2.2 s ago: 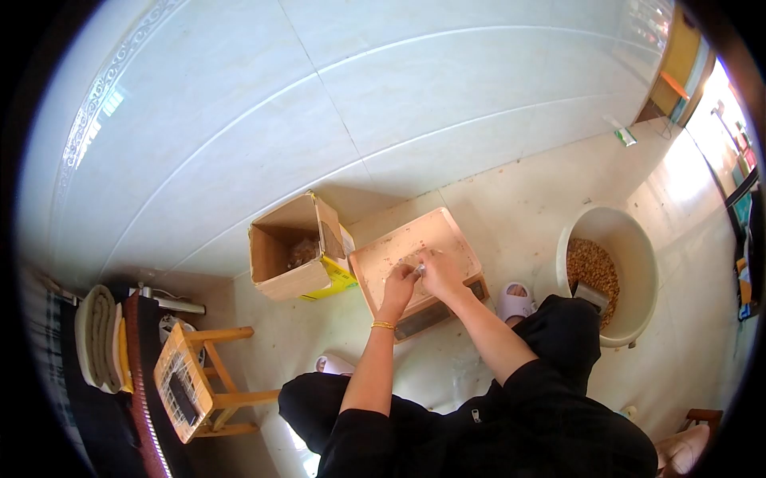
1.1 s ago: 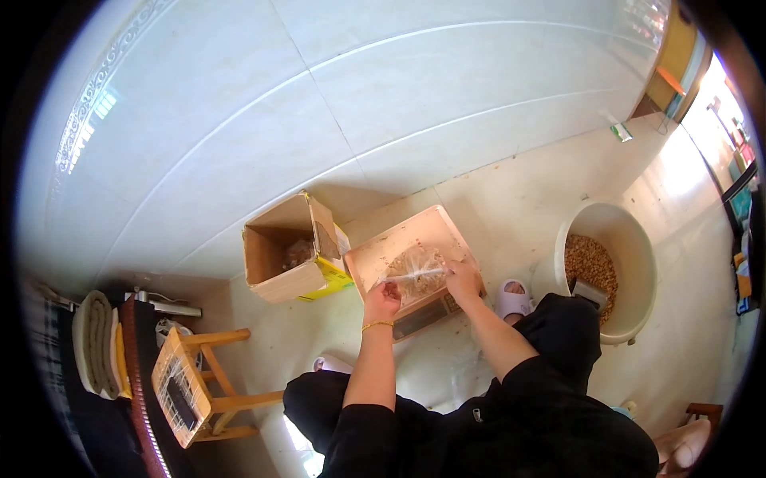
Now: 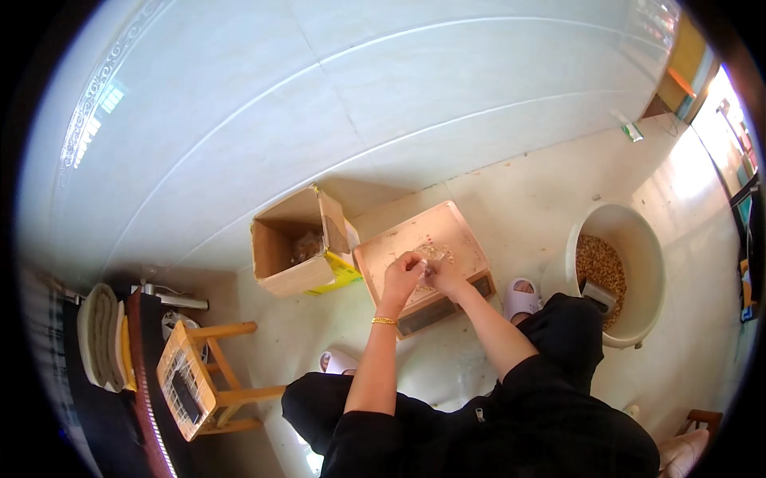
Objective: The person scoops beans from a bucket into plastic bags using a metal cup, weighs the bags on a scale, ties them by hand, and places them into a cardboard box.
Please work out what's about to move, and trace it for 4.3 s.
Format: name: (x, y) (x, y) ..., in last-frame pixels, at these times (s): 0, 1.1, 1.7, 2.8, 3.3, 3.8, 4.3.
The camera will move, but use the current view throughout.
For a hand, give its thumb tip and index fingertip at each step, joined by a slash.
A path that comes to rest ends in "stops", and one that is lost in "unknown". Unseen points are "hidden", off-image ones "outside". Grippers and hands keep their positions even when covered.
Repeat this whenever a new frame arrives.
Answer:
filled clear plastic bag of beans: (429, 263) (427, 260) (424, 264) (429, 265) (427, 268) (428, 262) (331, 213)
left hand: (421, 261)/(421, 258) (432, 275)/(433, 260) (426, 271)/(424, 271) (422, 275)/(423, 271) (406, 284)/(405, 277) (431, 276)/(430, 263) (306, 201)/(302, 195)
right hand: (423, 275)/(418, 271) (432, 262)/(430, 264) (434, 272)/(433, 265) (435, 273)/(433, 267) (445, 266)/(444, 260) (447, 271)/(446, 264) (441, 275)/(436, 272)

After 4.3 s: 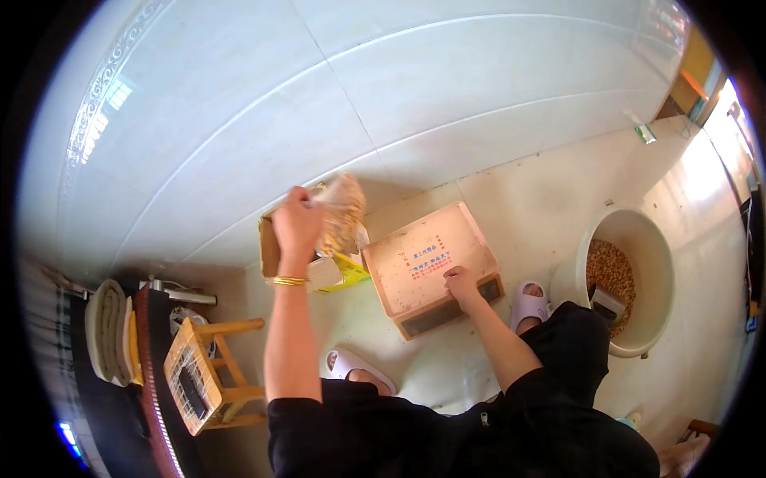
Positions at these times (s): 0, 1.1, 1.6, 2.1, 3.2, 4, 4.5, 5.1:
thin clear plastic bag: hidden hidden hidden hidden hidden (620, 394) (513, 321) (447, 281)
left hand: (313, 203)/(309, 197) (335, 277)/(335, 257) (419, 355)/(420, 336) (407, 361)/(405, 346) (416, 356)/(417, 339) (415, 356)/(418, 338) (462, 379)/(438, 299) (431, 322)/(405, 273)
right hand: (450, 278)/(445, 274) (427, 286)/(425, 287) (502, 301)/(496, 282) (551, 384)/(553, 377) (537, 373)/(539, 371) (631, 381)/(626, 375) (551, 254)/(544, 249) (455, 239)/(453, 233)

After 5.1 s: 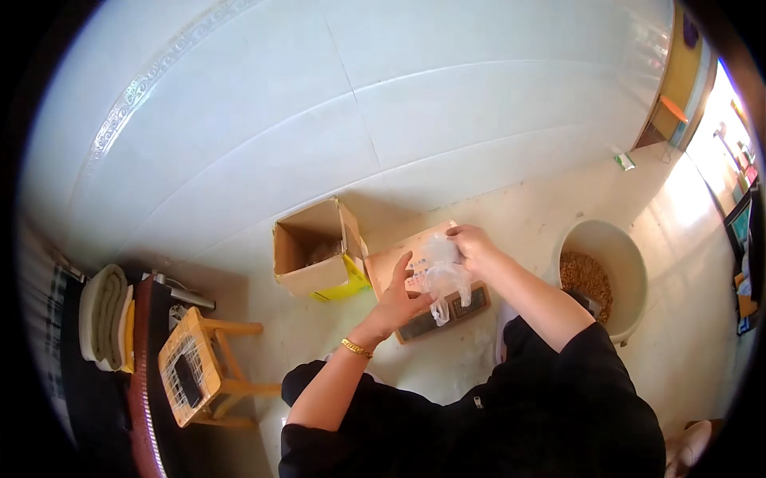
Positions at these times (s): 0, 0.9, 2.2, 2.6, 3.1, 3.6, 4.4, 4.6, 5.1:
thin clear plastic bag: (440, 272) (415, 276) (421, 292) (422, 288) (419, 295) (421, 317) (430, 311) (435, 303) (446, 307)
metal cup with handle: (585, 305) (585, 305) (585, 305) (585, 305) (585, 305) (583, 303) (579, 300) (589, 285) (569, 296)
left hand: (430, 289)/(409, 256) (401, 277)/(413, 281) (384, 270)/(394, 250) (375, 279)/(386, 261) (382, 280)/(393, 264) (384, 274)/(390, 260) (404, 275)/(406, 260) (406, 272)/(409, 259) (416, 270)/(418, 258)
right hand: (448, 237)/(446, 233) (435, 271)/(424, 241) (409, 299)/(401, 287) (418, 306)/(416, 299) (432, 323)/(427, 316) (474, 222)/(463, 206) (575, 305)/(585, 304) (587, 289)/(596, 286) (562, 303)/(571, 303)

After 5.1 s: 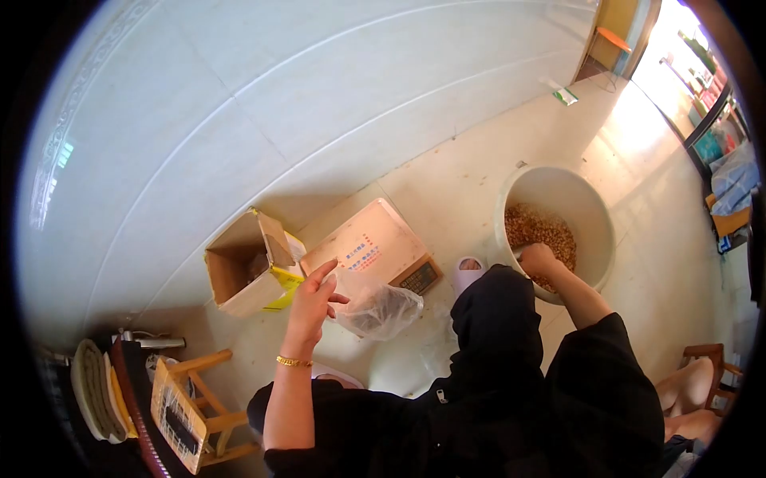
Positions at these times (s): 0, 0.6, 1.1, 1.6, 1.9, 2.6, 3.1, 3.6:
thin clear plastic bag: (378, 312) (370, 314) (366, 322) (360, 318) (339, 332) (349, 269) (354, 273) (353, 275)
metal cup with handle: (524, 257) (536, 250) (546, 219) (353, 284) (344, 313) (372, 250) (368, 244) (358, 242)
left hand: (333, 280)/(335, 264) (329, 284)/(332, 268) (325, 283)/(329, 268) (307, 278)/(313, 264) (307, 282)/(317, 269) (324, 271)/(325, 263) stops
right hand: (518, 266)/(529, 263) (558, 254)/(556, 262) (570, 224)/(567, 238) (407, 261)/(412, 276) (351, 293)/(360, 299) (368, 265)/(374, 261) (379, 262)/(377, 256) (375, 263)/(374, 258)

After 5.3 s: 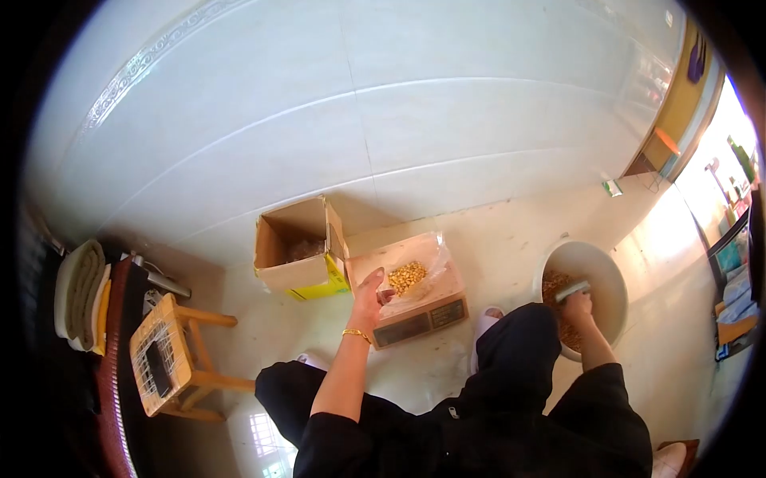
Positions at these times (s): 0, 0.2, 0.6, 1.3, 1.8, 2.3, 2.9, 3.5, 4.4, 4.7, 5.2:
thin clear plastic bag: (410, 275) (415, 275) (415, 277) (408, 276) (394, 283) (399, 280) (401, 280) (400, 283) (400, 283) (400, 283) (409, 280)
metal cup with handle: (572, 290) (553, 305) (568, 313) (505, 237) (425, 261) (434, 256) (428, 257) (435, 253) (436, 260) stops
left hand: (379, 274)/(382, 269) (384, 272)/(388, 267) (388, 272)/(390, 267) (381, 270)/(386, 264) (367, 267)/(382, 262) (372, 267)/(387, 261) (371, 268)/(385, 262) (362, 276)/(368, 274) (361, 279)/(366, 278) (362, 279)/(366, 278) (412, 277)/(414, 277)
right hand: (563, 304)/(570, 303) (542, 315)/(546, 317) (582, 312)/(580, 319) (543, 242)/(538, 251) (422, 263)/(430, 261) (424, 263)/(429, 260) (424, 261)/(432, 260) (433, 259)/(439, 255) (433, 267)/(440, 262) stops

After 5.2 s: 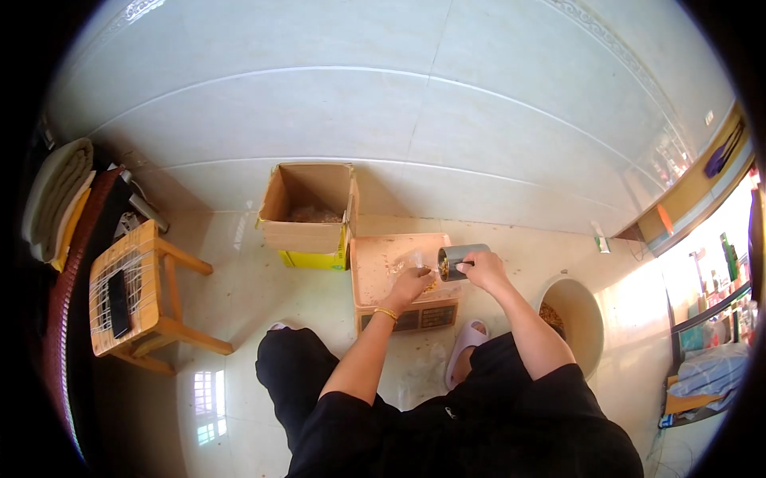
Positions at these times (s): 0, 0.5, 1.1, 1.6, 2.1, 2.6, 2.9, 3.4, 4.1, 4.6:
metal cup with handle: (462, 262) (462, 256) (474, 262) (449, 244) (456, 252) (457, 251) (460, 251) (461, 249) (578, 300) hidden
left hand: (432, 271)/(430, 271) (412, 263)/(413, 261) (400, 393)/(402, 379) (393, 355)/(392, 341) (383, 362)/(381, 348) (374, 359)/(371, 347) (376, 359)/(374, 346) (376, 356)/(373, 344) (377, 358)/(374, 346) (383, 356)/(381, 345)
right hand: (460, 267)/(465, 265) (461, 260)/(466, 258) (467, 268)/(471, 265) (442, 257)/(447, 254) (456, 263)/(458, 259) (457, 263)/(461, 259) (459, 264)/(461, 259) (472, 250)/(472, 252) (590, 308)/(585, 311) (532, 348)/(530, 349)

